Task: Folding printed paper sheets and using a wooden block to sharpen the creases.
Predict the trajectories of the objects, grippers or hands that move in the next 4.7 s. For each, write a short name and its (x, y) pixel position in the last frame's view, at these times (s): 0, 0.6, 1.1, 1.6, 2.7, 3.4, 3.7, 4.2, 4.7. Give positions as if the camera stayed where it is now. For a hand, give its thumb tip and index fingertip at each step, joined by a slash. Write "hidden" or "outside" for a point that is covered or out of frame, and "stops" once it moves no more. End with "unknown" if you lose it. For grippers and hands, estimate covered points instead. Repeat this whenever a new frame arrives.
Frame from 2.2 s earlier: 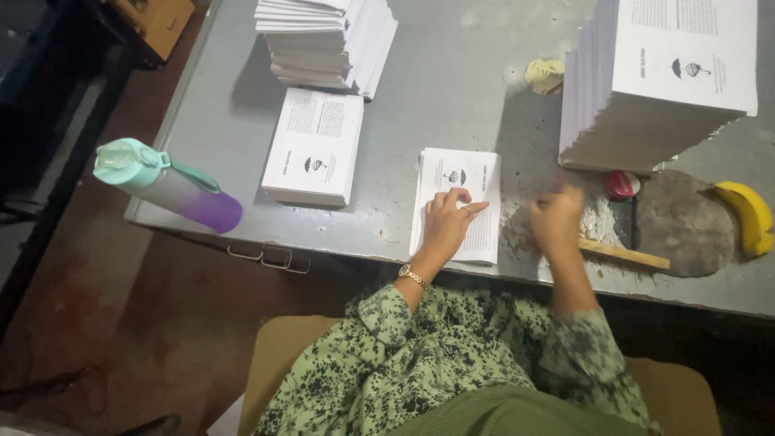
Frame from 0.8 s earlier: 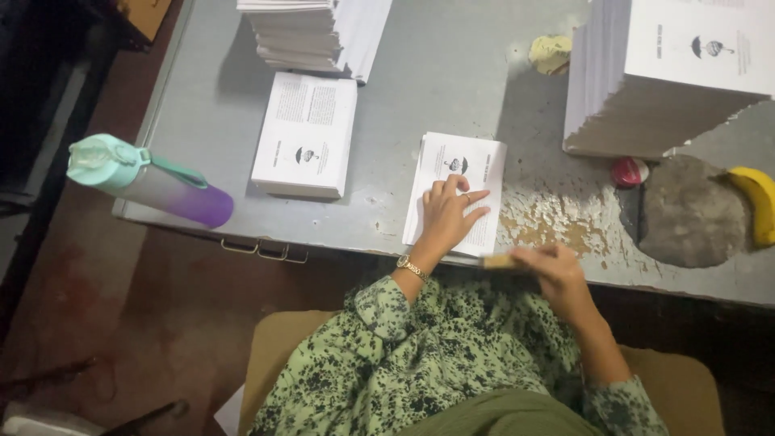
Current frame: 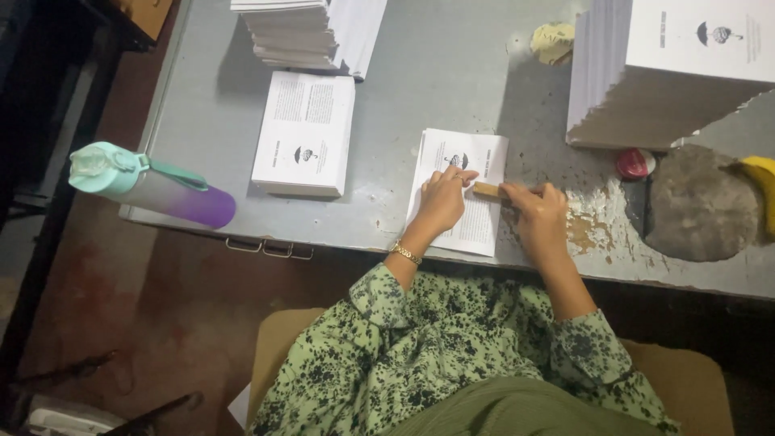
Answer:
wooden block: (517, 195) (501, 237) (538, 225) (537, 176) (605, 218) stops
folded printed paper sheets: (457, 191) (456, 191) (455, 194) (456, 193) (464, 238) (473, 228) (508, 207) outside outside
left hand: (461, 191)/(476, 180) (488, 210)/(479, 175) (487, 218)/(479, 179) (489, 217)/(479, 175) (487, 237)/(481, 213) (409, 211)/(402, 208) (475, 267)/(465, 236) (382, 230)/(382, 218) (318, 203)/(312, 194)
right hand: (520, 198)/(503, 190) (507, 240)/(487, 231) (537, 231)/(525, 221) (536, 178)/(523, 174) (505, 271)/(500, 282) (618, 257)/(597, 244) (517, 277)/(525, 253) outside unknown

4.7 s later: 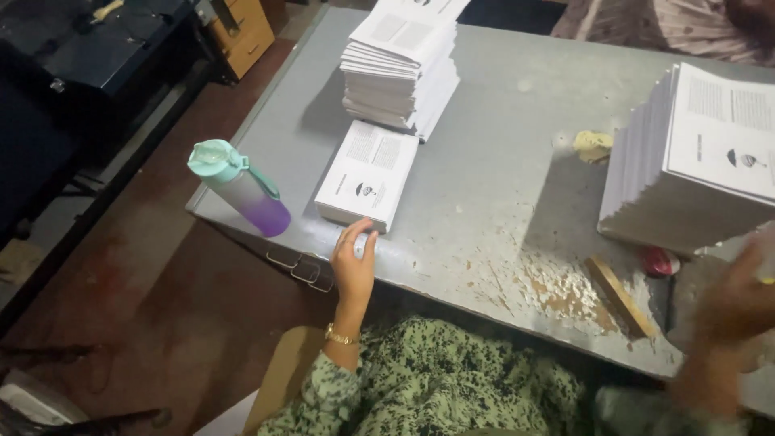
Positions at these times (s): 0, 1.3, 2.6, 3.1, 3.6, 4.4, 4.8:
folded printed paper sheets: (367, 171) (464, 244) (487, 266) (413, 197) (483, 257) (491, 264) (492, 263)
left hand: (375, 232)/(372, 223) (411, 270)/(399, 249) (443, 297)/(446, 305) (377, 246)/(379, 242) (484, 309)/(500, 297) (485, 310)/(487, 301) (481, 311)/(482, 305)

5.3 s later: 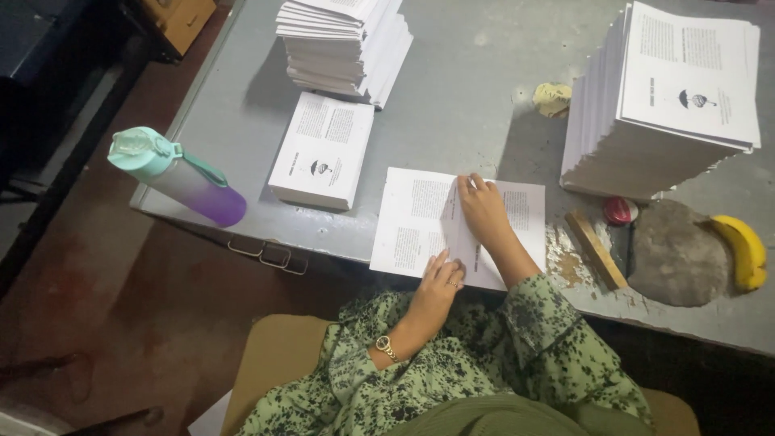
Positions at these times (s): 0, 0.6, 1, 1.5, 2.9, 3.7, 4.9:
folded printed paper sheets: (459, 230) (462, 233) (464, 235) (452, 247) (461, 247) (456, 254) (463, 271)
left hand: (464, 283)/(462, 271) (453, 283)/(454, 258) (459, 294)/(467, 261) (438, 266)/(442, 261) (444, 268)/(436, 243) (425, 260)/(421, 243) (430, 272)/(427, 271)
right hand: (471, 198)/(462, 180) (466, 298)/(453, 270) (486, 304)/(478, 280) (586, 307)/(613, 278) (482, 288)/(475, 266) (487, 288)/(479, 268) (496, 286)/(514, 272)

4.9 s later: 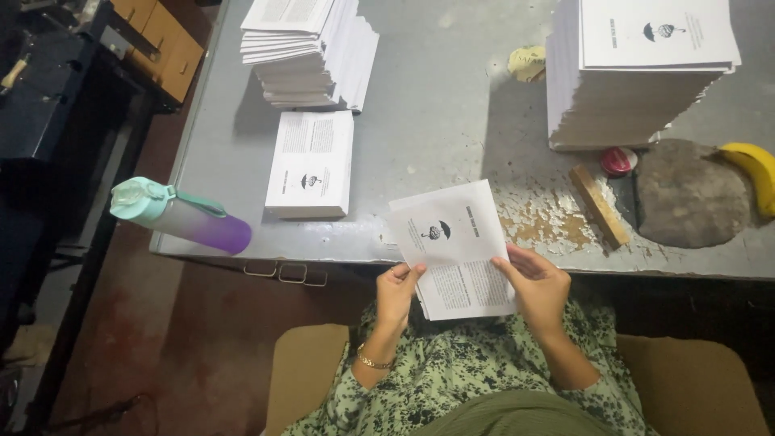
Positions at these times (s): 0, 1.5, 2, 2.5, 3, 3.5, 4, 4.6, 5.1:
folded printed paper sheets: (458, 254) (466, 262) (463, 265) (462, 266) (466, 266) (465, 267) (463, 244) (461, 213) (461, 203)
left hand: (428, 262)/(426, 261) (423, 271)/(426, 273) (423, 271)/(425, 272) (421, 273)/(424, 273) (423, 272)/(428, 279) (422, 274)/(424, 285) (428, 251)/(419, 250) (434, 219)/(419, 213) (436, 209)/(418, 197)
right hand: (490, 263)/(506, 246) (513, 257)/(521, 250) (511, 261)/(519, 252) (510, 265)/(516, 258) (518, 269)/(521, 258) (519, 268)/(521, 256) (509, 240)/(514, 234) (498, 211)/(503, 207) (501, 202)/(506, 200)

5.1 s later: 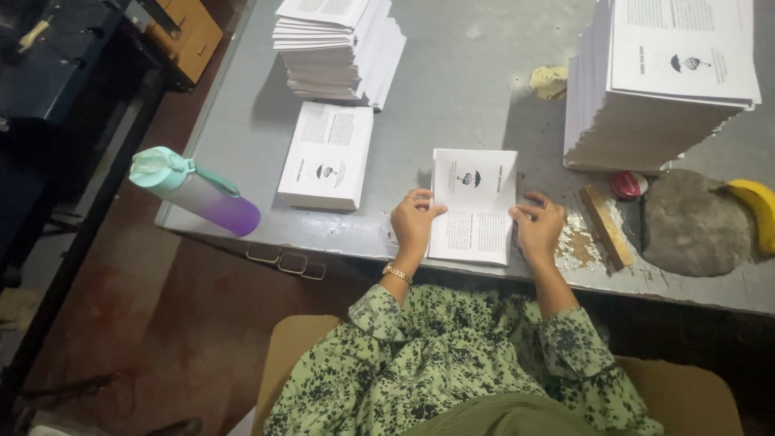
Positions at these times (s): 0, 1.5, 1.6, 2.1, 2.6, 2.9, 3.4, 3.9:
left hand: (448, 211)/(431, 197) (478, 224)/(455, 208) (476, 221)/(459, 206) (480, 223)/(489, 210) (499, 213)/(491, 213) (499, 212)/(489, 209) stops

